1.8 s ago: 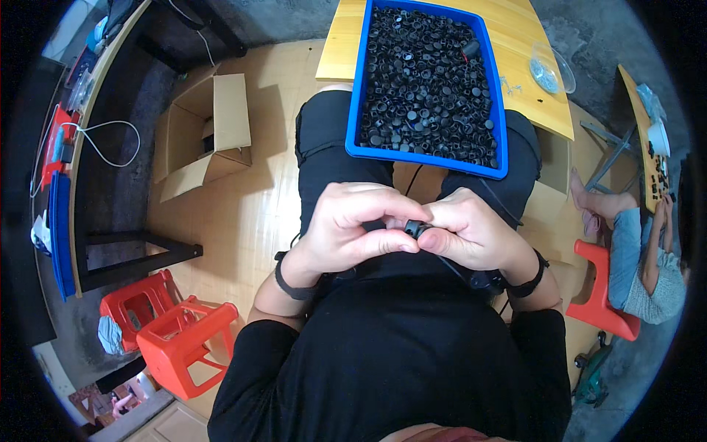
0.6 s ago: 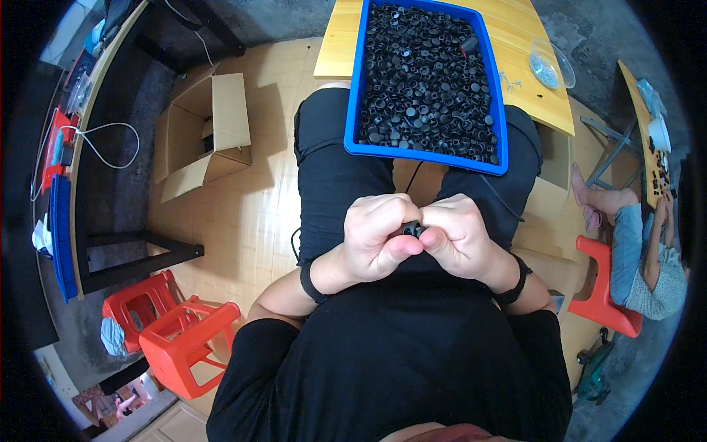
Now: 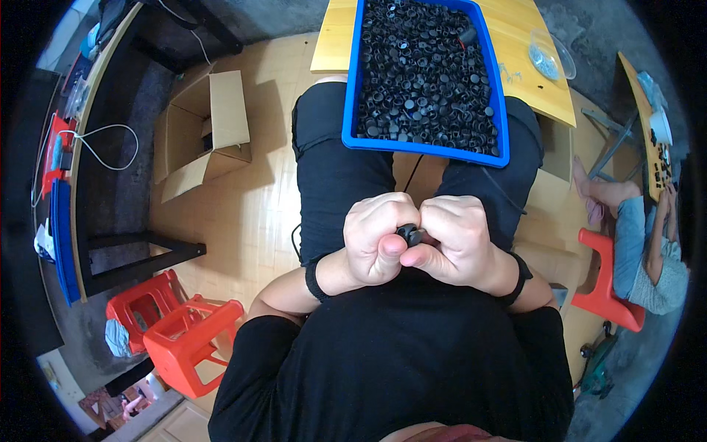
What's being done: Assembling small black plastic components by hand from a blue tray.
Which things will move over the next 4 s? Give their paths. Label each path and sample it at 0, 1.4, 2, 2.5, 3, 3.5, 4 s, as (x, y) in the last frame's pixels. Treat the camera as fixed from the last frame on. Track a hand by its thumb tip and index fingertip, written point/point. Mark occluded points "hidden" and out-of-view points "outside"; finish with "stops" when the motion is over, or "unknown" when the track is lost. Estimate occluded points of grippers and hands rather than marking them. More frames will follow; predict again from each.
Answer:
black plastic round cap: (408, 234) (411, 234) (409, 229) (405, 224) (417, 249) (410, 280) (410, 279)
small red-handled screwdriver: hidden (424, 224) (414, 224) (445, 209) (451, 227) (444, 257) (445, 259)
left hand: (403, 254)/(413, 228) (419, 198)/(414, 245) (408, 184)/(411, 235) (410, 185)/(408, 226) (422, 225)/(407, 261) (415, 254)/(405, 286) (415, 252)/(406, 284)
right hand: (395, 263)/(430, 239) (402, 252)/(436, 233) (398, 248)/(429, 229) (400, 241)/(431, 225) (411, 265)/(437, 247) (406, 296)/(434, 279) (407, 295)/(431, 275)

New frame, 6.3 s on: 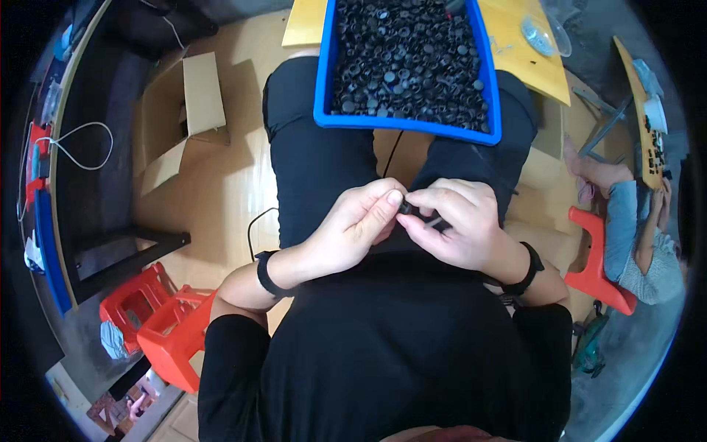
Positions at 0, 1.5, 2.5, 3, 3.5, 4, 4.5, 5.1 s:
black plastic round cap: (405, 207) (401, 133) (413, 161) (420, 165) (399, 176) (391, 161) (405, 155) (421, 149)
small black disc with screw: hidden (418, 137) (436, 164) (430, 153) (426, 143) (407, 151) (393, 134) (397, 151)
left hand: (396, 192)/(404, 220) (382, 118)/(412, 141) (413, 181)/(415, 138) (411, 163)/(421, 148) (401, 161)/(407, 162) (407, 164)/(407, 138) (397, 147)/(390, 127) (400, 159)/(389, 142)
right hand: (406, 218)/(415, 204) (418, 149)/(421, 126) (429, 181)/(439, 148) (439, 163)/(432, 134) (434, 141)/(416, 132) (424, 139)/(409, 146) (386, 168)/(397, 148) (431, 151)/(409, 144)

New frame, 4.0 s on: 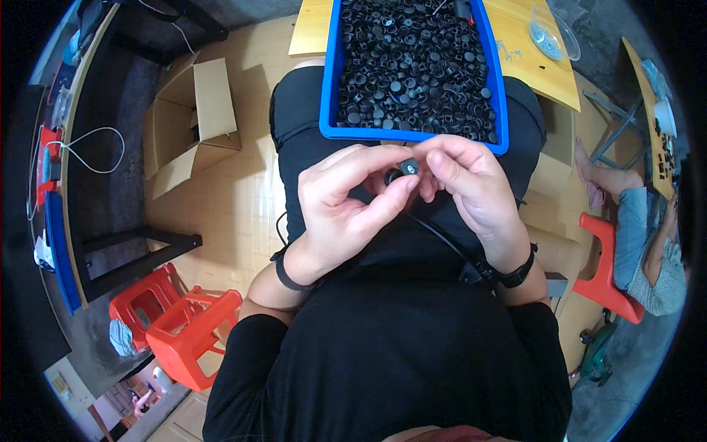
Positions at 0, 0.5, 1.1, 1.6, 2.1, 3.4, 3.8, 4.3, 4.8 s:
black plastic round cap: (393, 177) (407, 171) (424, 164) (439, 176) hidden (427, 196) (426, 196) (426, 196) (432, 191)
small black disc with screw: (409, 167) (396, 150) (399, 167) (404, 184) (399, 193) (412, 202) (412, 204) (409, 202) (417, 200)
left hand: (409, 180)/(409, 154) (399, 163)/(393, 142) (403, 175)/(391, 158) (403, 201)/(405, 169) (391, 214)/(402, 181) (402, 216)/(402, 190) (400, 213)/(400, 188) (404, 216)/(402, 187) (410, 213)/(408, 190)
right hand: (427, 154)/(412, 160) (389, 183)/(400, 162) (433, 166)/(412, 159) (448, 187)/(421, 171) (418, 196)/(418, 172) (419, 219)/(431, 186) unknown

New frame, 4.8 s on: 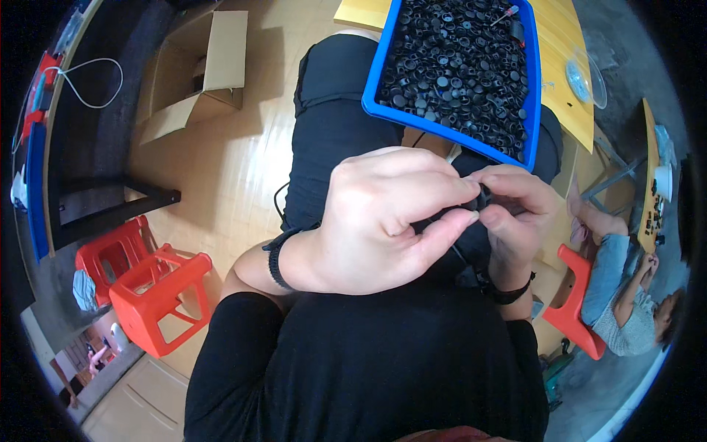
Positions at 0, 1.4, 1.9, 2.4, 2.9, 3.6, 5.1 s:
black plastic round cap: (484, 197) (470, 212) (461, 225) (473, 201) hidden hidden hidden
small black disc with screw: (473, 203) (459, 215) (459, 235) hidden hidden hidden hidden
left hand: (461, 214)/(468, 191) (452, 235)/(453, 206) (460, 255)/(472, 195) (465, 214)/(476, 179) (440, 179)/(441, 160) (410, 165)/(414, 146) (401, 94)/(398, 78)
right hand: (474, 220)/(486, 182) (461, 225)/(474, 203) (463, 246)/(468, 214) (474, 213)/(476, 192) (611, 168)/(616, 167) (552, 90)/(553, 89) (547, 98)/(541, 91)

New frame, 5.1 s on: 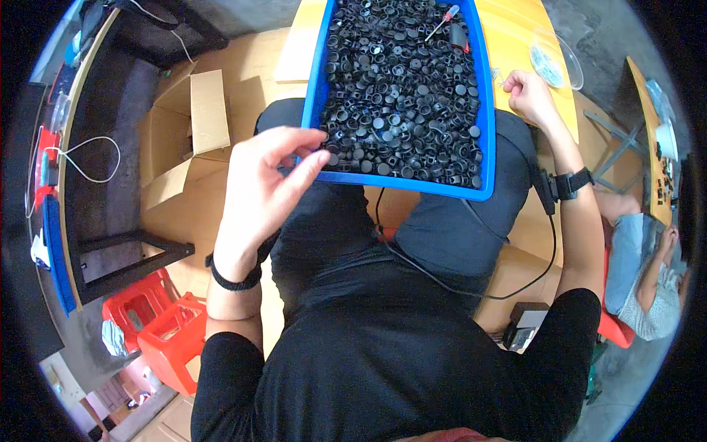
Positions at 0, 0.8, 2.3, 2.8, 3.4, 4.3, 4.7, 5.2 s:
small silver screw: hidden hidden (488, 157) (476, 152) (471, 153) (441, 198) (416, 217) (376, 172)
small black plastic disc: hidden hidden hidden hidden (454, 145) (433, 200) (412, 219) (367, 173)
left hand: (323, 156)/(321, 140) (438, 182)/(443, 170) (435, 130)/(439, 121) (442, 139)/(447, 130) (448, 151)/(453, 136) (442, 217)/(435, 188) (421, 229)/(419, 211) (366, 182)/(363, 156)
right hand: (518, 95)/(510, 89) (451, 175)/(463, 162) (496, 159)/(502, 156) (488, 154)/(495, 152) (485, 156)/(494, 154) (452, 200)/(461, 201) (430, 209)/(434, 202) (432, 142)/(439, 130)

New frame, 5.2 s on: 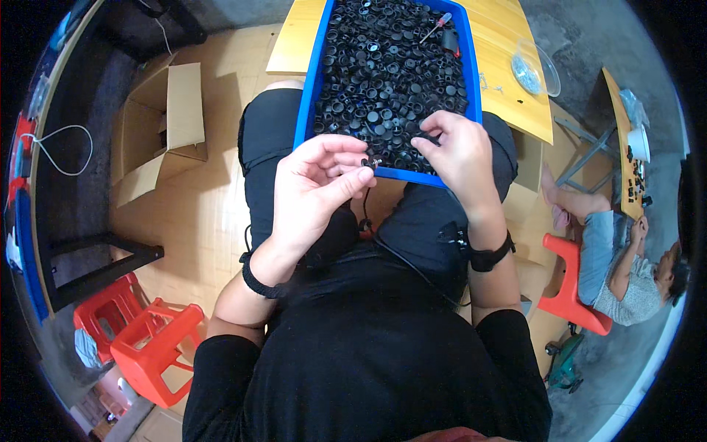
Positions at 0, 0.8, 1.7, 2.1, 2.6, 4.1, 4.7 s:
small silver screw: (377, 162) (403, 203) hidden hidden hidden hidden hidden
small black plastic disc: (368, 164) (391, 203) (400, 206) (403, 210) (411, 242) hidden hidden
black plastic round cap: (420, 134) (420, 196) (414, 203) (413, 205) (411, 230) hidden hidden
left hand: (367, 172)/(364, 147) (390, 214)/(387, 185) (400, 222)/(394, 200) (408, 230)/(395, 211) (418, 264)/(421, 195) unknown
right hand: (422, 138)/(429, 127) (418, 214)/(424, 185) (418, 220)/(425, 193) (417, 221)/(425, 203) (421, 237)/(423, 223) (478, 76)/(480, 72) (471, 46)/(468, 38)

